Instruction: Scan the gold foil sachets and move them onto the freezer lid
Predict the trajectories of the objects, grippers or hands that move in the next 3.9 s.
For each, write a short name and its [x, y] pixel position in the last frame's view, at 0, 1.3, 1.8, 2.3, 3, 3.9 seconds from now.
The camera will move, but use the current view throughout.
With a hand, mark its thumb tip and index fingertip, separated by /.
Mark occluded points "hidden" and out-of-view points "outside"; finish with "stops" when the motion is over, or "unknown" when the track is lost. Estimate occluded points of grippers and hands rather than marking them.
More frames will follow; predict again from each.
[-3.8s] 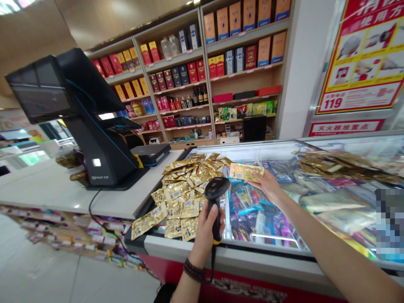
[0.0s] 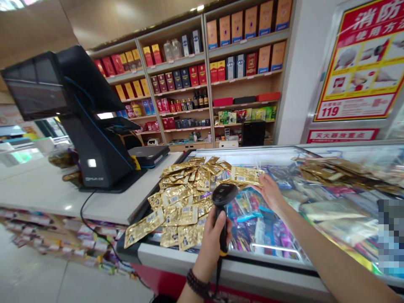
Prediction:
black handheld barcode scanner: [223, 207] hidden hidden [187, 205] [197, 204] [205, 207]
gold foil sachet: [247, 175] hidden [322, 164] hidden hidden hidden

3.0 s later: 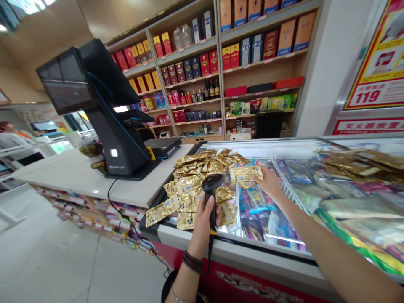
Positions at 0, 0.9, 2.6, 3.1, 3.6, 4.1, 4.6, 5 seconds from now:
black handheld barcode scanner: [211, 193] [219, 196] [207, 193] [212, 194] [217, 195] [223, 198] [222, 198] [210, 195]
gold foil sachet: [247, 183] [247, 183] [247, 183] [250, 180] [249, 176] [247, 171] [247, 171] [262, 169]
left hand: [214, 196]/[213, 203] [222, 199]/[221, 206] [210, 194]/[211, 206] [216, 196]/[215, 204] [220, 198]/[218, 205] [224, 202]/[224, 207] [224, 203]/[223, 206] [214, 196]/[215, 204]

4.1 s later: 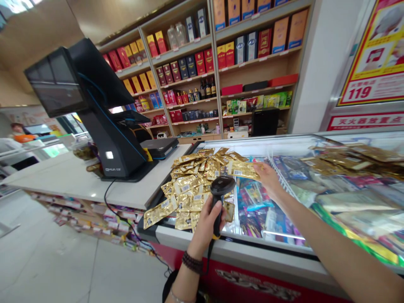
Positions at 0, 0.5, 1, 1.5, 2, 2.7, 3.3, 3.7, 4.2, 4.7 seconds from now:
black handheld barcode scanner: [220, 197] [220, 197] [207, 195] [204, 193] [201, 191] [188, 195] [201, 193] [227, 190] [226, 190] [230, 192]
gold foil sachet: [244, 169] [244, 169] [259, 166] hidden hidden hidden hidden hidden hidden hidden
gold foil sachet: hidden hidden hidden hidden hidden [215, 175] [234, 171] [241, 169] stops
left hand: [221, 201]/[221, 206] [221, 201]/[221, 205] [211, 195]/[212, 203] unknown
right hand: [251, 164]/[251, 165] [252, 165]/[251, 166] [272, 157]/[270, 162] unknown

